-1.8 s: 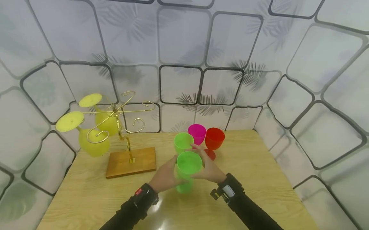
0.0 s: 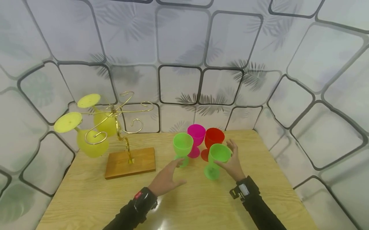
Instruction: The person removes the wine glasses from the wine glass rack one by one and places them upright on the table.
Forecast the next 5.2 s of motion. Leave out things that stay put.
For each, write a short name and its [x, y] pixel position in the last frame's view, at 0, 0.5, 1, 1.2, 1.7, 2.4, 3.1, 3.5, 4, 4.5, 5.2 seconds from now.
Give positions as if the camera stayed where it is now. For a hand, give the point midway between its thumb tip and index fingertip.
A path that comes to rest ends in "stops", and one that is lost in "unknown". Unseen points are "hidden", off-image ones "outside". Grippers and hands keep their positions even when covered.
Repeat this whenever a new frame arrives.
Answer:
yellow plastic wine glass: [87, 137] [87, 137] [87, 137] [87, 137] [87, 137] [86, 138] [88, 134] [83, 131] [81, 130] [95, 132] [83, 157]
left hand: [185, 170] [179, 170] [153, 162] [139, 152] [74, 115] [72, 117] [75, 111] [73, 109] [74, 108] [87, 110] [83, 135]
right hand: [222, 149] [193, 156] [172, 171] [171, 175] [171, 181] [171, 181] [172, 180] stops

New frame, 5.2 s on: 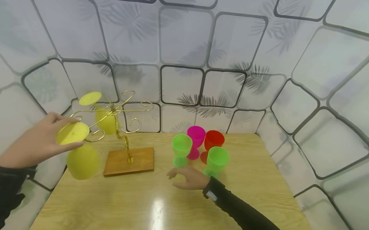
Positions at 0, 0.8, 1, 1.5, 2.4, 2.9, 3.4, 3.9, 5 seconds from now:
yellow plastic wine glass: [80, 154] [145, 169] [155, 166] [169, 147] [182, 161] [178, 167] [173, 166] stops
left hand: [81, 133] [138, 162] [137, 163] [149, 173] [170, 166] [177, 158] [172, 159] [173, 157] [140, 144]
right hand: [170, 180] [180, 174] [188, 166] [196, 144] [183, 155] [180, 160] [183, 165] [187, 167] [163, 164]

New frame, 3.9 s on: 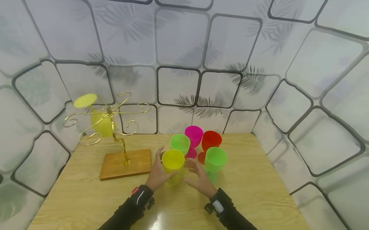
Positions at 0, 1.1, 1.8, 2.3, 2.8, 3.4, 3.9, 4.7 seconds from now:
yellow plastic wine glass: [99, 119] [99, 119] [99, 119] [99, 119] [96, 114] [99, 110] [105, 111] [79, 122]
left hand: [171, 159] [138, 146] [85, 96] [91, 100] [90, 95] [94, 92] [98, 94] [72, 103]
right hand: [185, 168] [161, 166] [161, 171] [163, 171] [163, 171] [164, 171] stops

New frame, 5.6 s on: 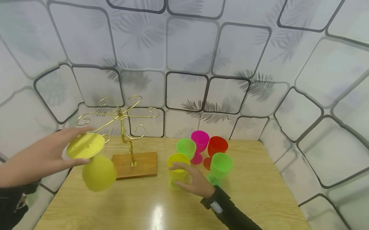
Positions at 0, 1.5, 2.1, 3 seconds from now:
yellow plastic wine glass: [96, 166] [200, 162] [204, 181] [216, 179]
left hand: [94, 145] [176, 185] [179, 196] [177, 200]
right hand: [173, 173] [201, 166] [205, 178] [217, 179]

